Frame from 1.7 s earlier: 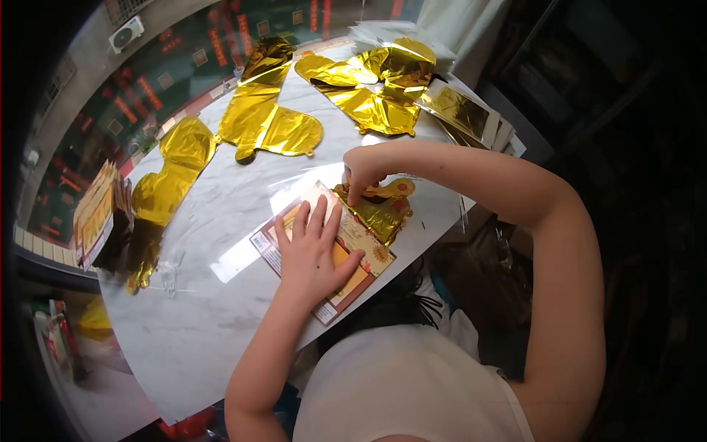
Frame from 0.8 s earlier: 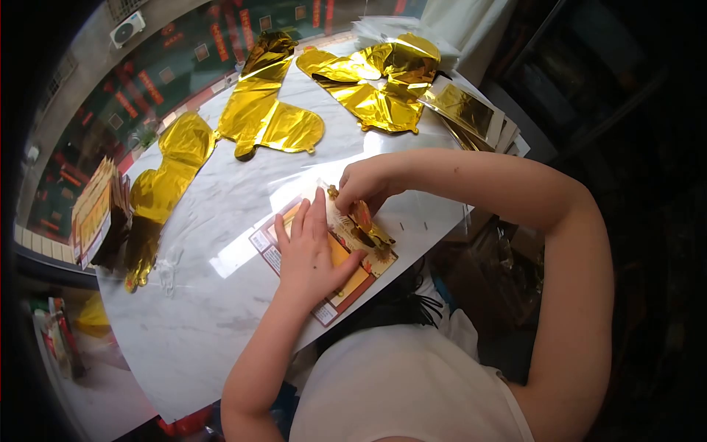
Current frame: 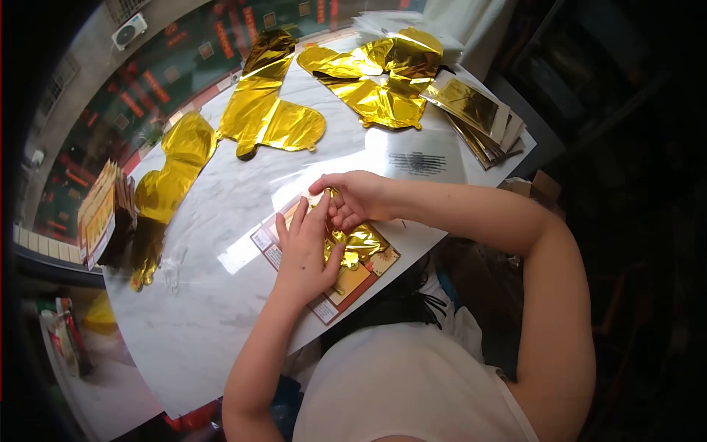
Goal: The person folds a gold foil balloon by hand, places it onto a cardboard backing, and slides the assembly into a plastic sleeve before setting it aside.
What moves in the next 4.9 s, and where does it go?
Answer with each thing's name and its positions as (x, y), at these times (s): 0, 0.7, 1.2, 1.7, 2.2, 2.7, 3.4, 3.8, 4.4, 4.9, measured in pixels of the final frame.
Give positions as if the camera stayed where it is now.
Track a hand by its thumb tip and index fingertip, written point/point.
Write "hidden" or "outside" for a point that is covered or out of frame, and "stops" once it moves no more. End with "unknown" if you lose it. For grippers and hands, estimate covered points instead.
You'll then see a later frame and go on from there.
folded gold foil balloon: (353, 241) (338, 238) (331, 241) (323, 244) (326, 245) (328, 280) (298, 298) (302, 302) (385, 217) (405, 197)
cardboard backing card printed FALL: (327, 256) (326, 256) (314, 266) (252, 318) (248, 323) (248, 323) (248, 323) (248, 323) (251, 334) (295, 275)
left hand: (341, 244)/(321, 192) (332, 243)/(312, 193) (349, 326)/(341, 285) (348, 344)/(310, 295) (381, 305)/(352, 261) (345, 316)/(344, 298) (257, 317)/(263, 294) (254, 308)/(252, 285) (278, 392)/(254, 375) (270, 323)/(246, 302)
right hand: (321, 182)/(315, 195) (343, 238)/(327, 199) (344, 238)/(326, 197) (344, 237)/(326, 197) (349, 222)/(327, 199) (378, 252)/(352, 256) (310, 263)/(300, 255) (319, 275)/(309, 259) (408, 204)/(402, 192) (433, 186)/(423, 180)

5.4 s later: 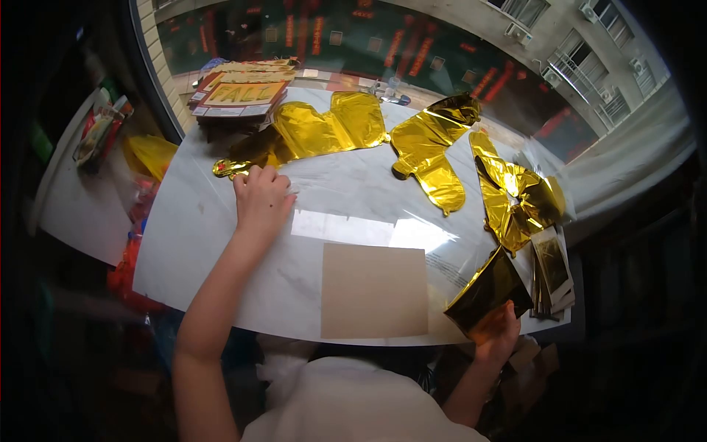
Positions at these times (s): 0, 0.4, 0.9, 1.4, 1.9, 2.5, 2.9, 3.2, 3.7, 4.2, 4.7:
folded gold foil balloon: (488, 297) (493, 300) (408, 312) (382, 296) (387, 297) (390, 297) (383, 293) (379, 292) (382, 293) (382, 299) (384, 300)
small white ribbon bundle: (292, 194) (364, 256) hidden hidden hidden hidden hidden hidden hidden hidden hidden
left hand: (289, 194)/(287, 186) (348, 258)/(346, 252) (374, 274)/(379, 255) (359, 263)/(356, 260) (350, 263)/(345, 270) (377, 305)/(377, 263) (377, 303)/(375, 263) (379, 308)/(371, 265) (376, 311)/(376, 270) stops
right hand: (508, 307)/(509, 299) (512, 312)/(511, 302) (437, 308)/(433, 293) (415, 282)/(404, 275) (418, 279)/(410, 281) (413, 282)/(407, 281) (393, 301)/(403, 263) (385, 303)/(396, 262) (383, 302)/(393, 261) (378, 251)/(381, 243) (377, 254)/(376, 246)

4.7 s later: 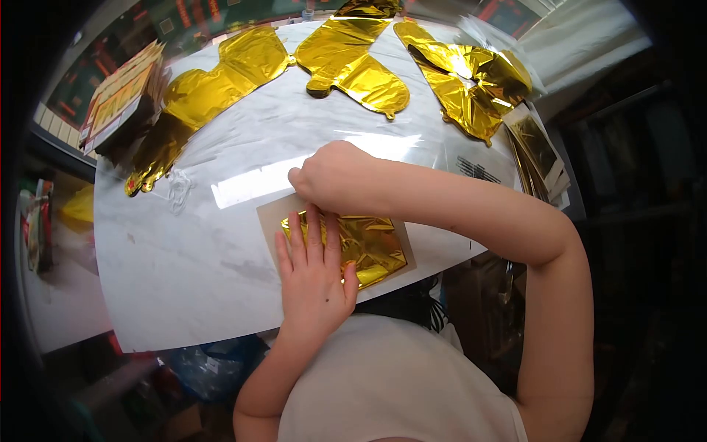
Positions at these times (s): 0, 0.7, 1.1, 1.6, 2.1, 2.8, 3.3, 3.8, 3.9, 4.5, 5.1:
folded gold foil balloon: (348, 248) (354, 237) (359, 251) (334, 285) (354, 301) (361, 299) (366, 297) (357, 278) (358, 278) (358, 278) (358, 284)
cardboard backing card printed FALL: (337, 243) (340, 233) (344, 245) (327, 277) (346, 292) (356, 291) (363, 290) (353, 273) (354, 273) (353, 274) (353, 281)
clear plastic sleeve: (399, 195) (399, 195) (399, 195) (399, 195) (386, 187) (385, 187) (382, 186) (395, 189) (396, 190) (392, 192) (392, 200)
left hand: (347, 265)/(328, 214) (345, 265)/(329, 213) (350, 272)/(338, 220) (329, 310)/(338, 278) (337, 324)/(359, 295) unknown
right hand: (321, 195)/(317, 185) (330, 197)/(318, 181) (369, 230)/(351, 194) (358, 276)/(362, 245) (412, 227)/(410, 204) (393, 223)/(393, 197) (394, 222)/(393, 197) (410, 235)/(386, 221) (412, 239)/(395, 224) (428, 255)/(418, 237) (401, 263)/(397, 251)

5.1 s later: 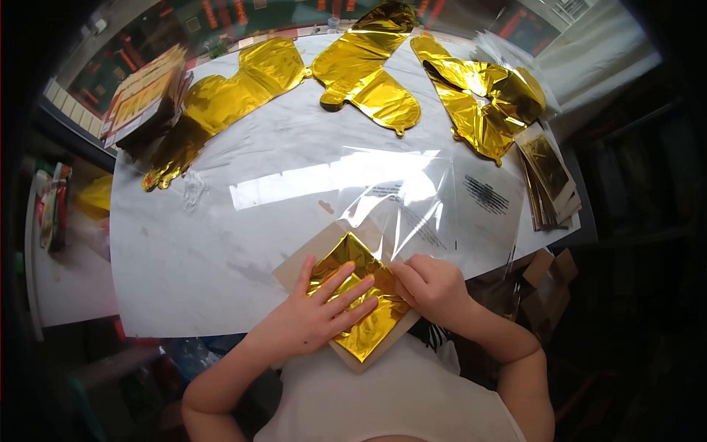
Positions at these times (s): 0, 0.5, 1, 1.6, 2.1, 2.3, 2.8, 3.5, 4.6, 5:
folded gold foil balloon: (356, 295) (364, 298) (369, 293) (369, 293) (383, 284) (395, 277) (392, 273) (400, 255) (387, 270) (372, 268)
cardboard backing card printed FALL: (353, 292) (360, 293) (366, 288) (367, 286) (379, 277) (391, 270) (390, 267) (394, 249) (385, 266) (370, 264)
clear plastic sleeve: (395, 215) (401, 217) (403, 217) (403, 214) (403, 211) (404, 214) (399, 229) (406, 252) (395, 271) (378, 268)
left hand: (339, 322)/(373, 299) (346, 325)/(380, 301) (350, 318)/(384, 297) (351, 319)/(384, 298) (364, 312)/(407, 301) (384, 311)/(425, 303) (380, 347)/(400, 325) (382, 331)/(402, 305) (376, 319)/(389, 293) (358, 325)/(361, 292)
right hand: (400, 278)/(395, 266) (413, 282)/(407, 271) (411, 281)/(398, 243) unknown

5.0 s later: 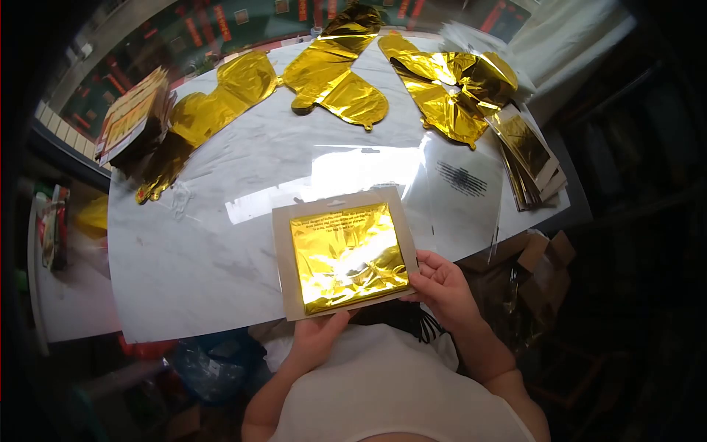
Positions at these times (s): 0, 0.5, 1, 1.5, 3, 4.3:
folded gold foil balloon: (348, 257) (336, 281) (330, 275) (324, 271) (272, 251) (278, 242)
cardboard backing card printed FALL: (346, 254) (333, 276) (326, 269) (322, 265) (268, 246) (275, 238)
clear plastic sleeve: (346, 252) (332, 272) (326, 267) (322, 263) (265, 245) (275, 237)
left hand: (337, 314)/(339, 282) (301, 342)/(293, 311) (295, 331)/(294, 317) (289, 329)/(291, 321) (288, 298)/(285, 255) (298, 298)/(294, 249)
right hand: (411, 276)/(401, 252) (400, 287)/(393, 280) (399, 286)/(392, 283) (393, 289)/(385, 284) (293, 204)/(295, 198) (363, 268)/(362, 264)

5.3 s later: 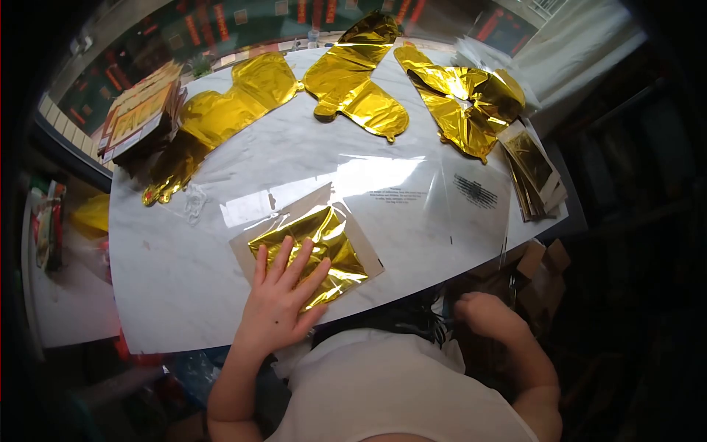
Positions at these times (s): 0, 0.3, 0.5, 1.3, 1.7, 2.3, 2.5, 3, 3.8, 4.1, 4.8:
folded gold foil balloon: (310, 255) (312, 260) (310, 260) (316, 275) (315, 274) (309, 279) (308, 287) hidden hidden hidden hidden
cardboard backing card printed FALL: (307, 251) (308, 255) (307, 256) (314, 269) (313, 268) (309, 273) (307, 281) (314, 342) hidden hidden hidden
clear plastic sleeve: (307, 250) (308, 254) (307, 255) (313, 268) (312, 267) (309, 272) (307, 280) (314, 342) hidden hidden hidden
left hand: (320, 305)/(326, 263) (320, 318)/(327, 270) (320, 326)/(321, 277) (298, 344)/(291, 326) (288, 329)/(279, 327) (279, 330)/(256, 302) (281, 342)/(257, 310) (254, 352)/(190, 315) outside outside outside
right hand: (467, 317)/(462, 314) (448, 287)/(456, 282) (384, 287)/(387, 275) (379, 310)/(376, 295) (378, 292)/(384, 291) (379, 294)/(376, 266) (378, 296)/(371, 271) (373, 305)/(367, 285) (554, 186)/(571, 186) (561, 194)/(570, 187) (625, 161)/(623, 148)

